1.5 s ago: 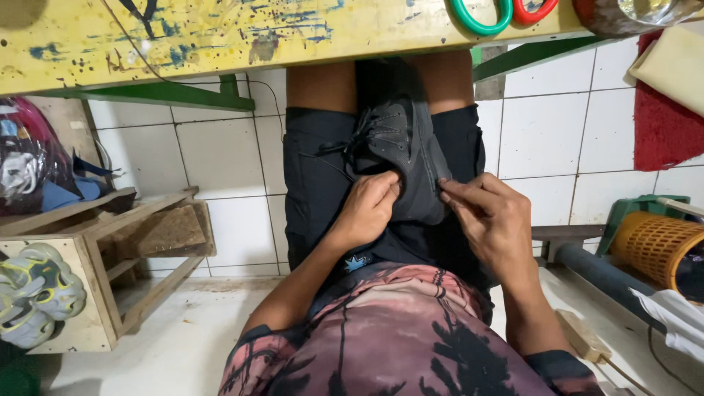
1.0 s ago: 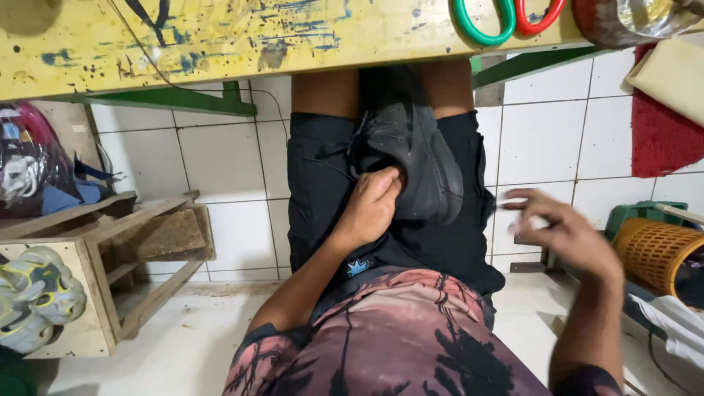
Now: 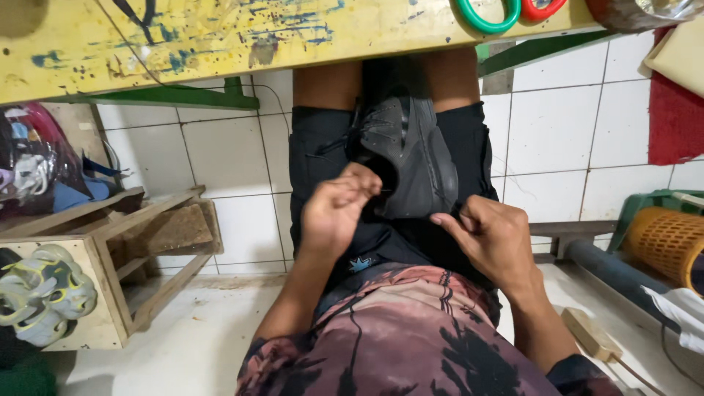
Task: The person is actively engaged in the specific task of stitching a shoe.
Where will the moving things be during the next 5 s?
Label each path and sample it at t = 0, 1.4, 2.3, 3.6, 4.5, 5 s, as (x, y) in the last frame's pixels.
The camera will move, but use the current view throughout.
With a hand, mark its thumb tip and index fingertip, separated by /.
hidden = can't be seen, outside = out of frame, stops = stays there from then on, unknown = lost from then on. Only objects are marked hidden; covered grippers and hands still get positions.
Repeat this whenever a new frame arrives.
left hand: (354, 188)/(361, 199) (404, 199)/(410, 201) (416, 221)/(411, 207) (428, 217)/(413, 200) (408, 207)/(412, 204) (423, 191)/(426, 194)
right hand: (436, 219)/(473, 235) (445, 219)/(455, 211) (454, 230)/(448, 222) (457, 218)/(458, 225) (485, 209)/(485, 209) (483, 214)/(467, 208)

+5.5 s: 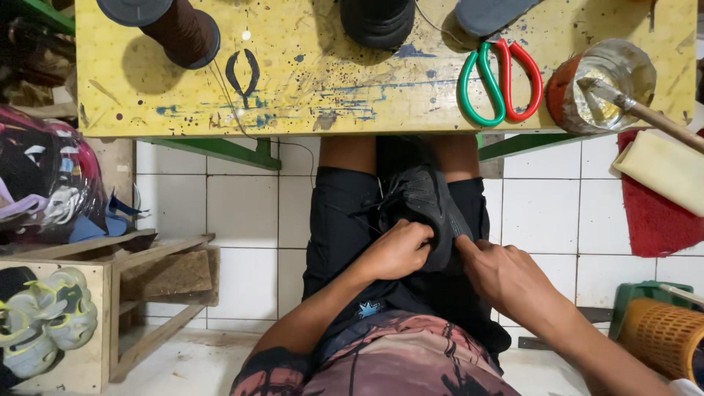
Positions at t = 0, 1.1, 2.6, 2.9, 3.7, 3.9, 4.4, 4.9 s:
left hand: (425, 246)/(415, 252) (428, 243)/(421, 248) (425, 223)/(411, 236) (431, 226)/(418, 240) (387, 227)/(406, 249) (383, 219)/(387, 237) (426, 248)/(432, 244) (428, 245)/(430, 243)
right hand: (478, 266)/(473, 261) (522, 254)/(517, 255) (507, 282)/(514, 303) (550, 345)/(555, 350) (460, 259)/(496, 283) (455, 260)/(486, 285) (458, 265)/(473, 253) (457, 266)/(474, 269)

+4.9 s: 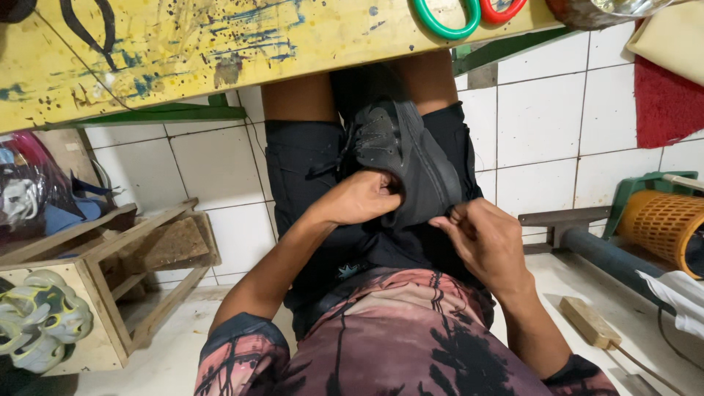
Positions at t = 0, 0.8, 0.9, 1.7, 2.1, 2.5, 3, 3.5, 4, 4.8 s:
thin stitching awl: hidden (490, 214) (457, 213) (450, 209) (448, 208) (447, 209) (445, 194) (463, 192) hidden hidden
left hand: (403, 197)/(407, 192) (424, 217)/(391, 217) (419, 219)/(394, 216) (416, 215)/(403, 214) (414, 217)/(401, 214) (417, 219)/(396, 215) (418, 212)/(405, 211) (408, 206)/(413, 195) (398, 181)/(405, 188) (412, 197)/(425, 189)
right hand: (435, 222)/(454, 224) (481, 225)/(482, 206) (456, 227)/(455, 218) (458, 214)/(447, 212) (455, 212)/(446, 210) (455, 215)/(444, 212) (442, 212)/(450, 212) (467, 209)/(470, 199) (471, 206)/(477, 201) (466, 203)/(466, 201)

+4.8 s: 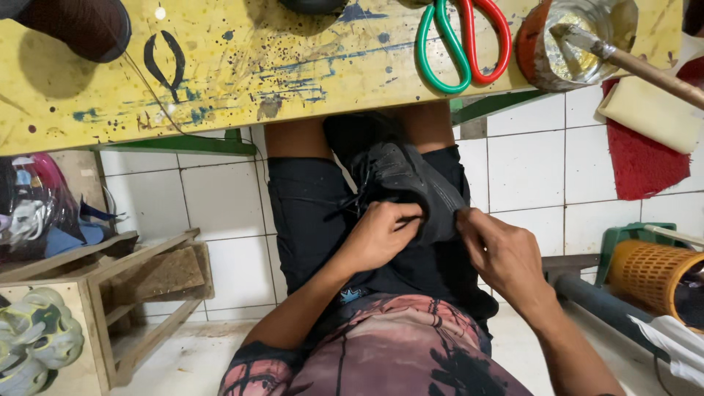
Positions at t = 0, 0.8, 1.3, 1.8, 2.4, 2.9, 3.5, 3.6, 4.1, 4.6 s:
black sneaker: (407, 180) (413, 182) (409, 181) (408, 183) (408, 188) (415, 196) (412, 193) (412, 193) (406, 196) (409, 198)
thin stitching awl: hidden (504, 213) (477, 220) (493, 236) hidden hidden hidden hidden hidden hidden
left hand: (417, 222)/(428, 216) (421, 216)/(411, 229) (416, 218)/(407, 227) (413, 215)/(399, 228) (409, 218)/(405, 233) (416, 219)/(411, 232) (400, 230)/(399, 246) (363, 238)/(375, 250) (410, 222)/(410, 237) (422, 233)/(432, 229)
right hand: (464, 229)/(465, 227) (511, 221)/(508, 220) (484, 225)/(484, 237) (490, 246)/(486, 239) (482, 220)/(474, 232) (508, 285)/(509, 281) (451, 229)/(496, 244) (454, 229)/(499, 252) (448, 237)/(444, 215) (447, 242)/(476, 255)

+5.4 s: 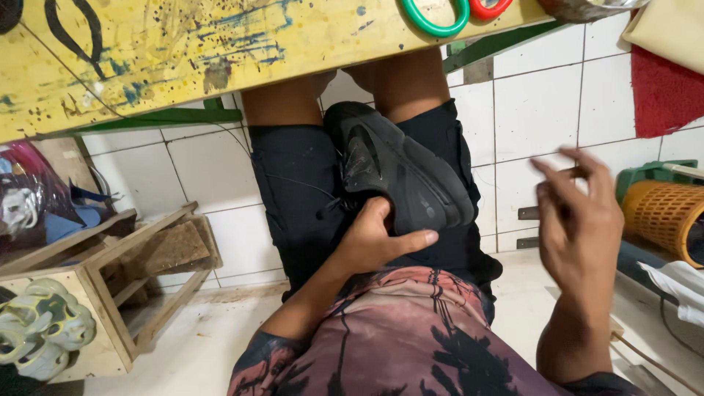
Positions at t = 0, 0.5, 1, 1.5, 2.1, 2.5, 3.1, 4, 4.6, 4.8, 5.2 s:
thin stitching awl: (572, 174) (459, 219) (459, 217) (461, 214) hidden hidden hidden hidden (472, 190) (591, 168) (487, 207)
left hand: (434, 234)/(426, 216) (432, 232)/(420, 228) (433, 231)/(420, 227) (437, 229)/(407, 235) (430, 225)/(409, 221) (389, 212)/(405, 202) (392, 197)/(397, 195) (399, 200)/(407, 215) (417, 197)/(432, 193) (421, 196)/(437, 190) (395, 189)/(397, 197)
right hand: (546, 184)/(536, 157) (467, 233)/(462, 222) (468, 231)/(462, 219) (474, 232)/(471, 226) (448, 212)/(459, 213) (465, 215)/(469, 206) (488, 205)/(462, 203) (484, 217)/(464, 203) (477, 201)/(499, 204) (560, 169)/(600, 161) (499, 216)/(493, 232)

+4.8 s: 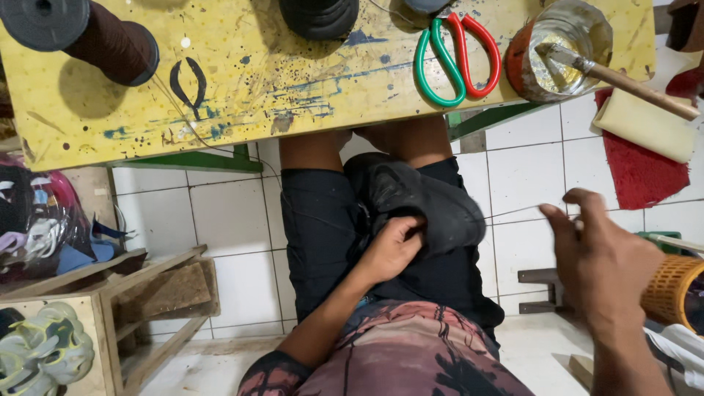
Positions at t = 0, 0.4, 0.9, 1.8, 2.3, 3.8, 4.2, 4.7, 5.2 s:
thin stitching awl: (565, 209) (485, 232) (493, 228) (483, 221) hidden hidden (487, 253) (497, 245) hidden
left hand: (430, 232)/(443, 228) (405, 229)/(407, 237) (403, 222)/(404, 233) (406, 223)/(414, 225) (413, 223)/(423, 211) (386, 240)/(392, 228) (434, 242)/(444, 231) (436, 233)/(443, 224) (435, 243)/(440, 232)
right hand: (542, 209)/(572, 204) (495, 239)/(492, 254) (492, 240)/(491, 236) (480, 238)/(480, 242) (525, 319)/(513, 309) (453, 251)/(491, 261) (459, 247)/(490, 272) (463, 248)/(496, 267) (562, 228)/(575, 223)

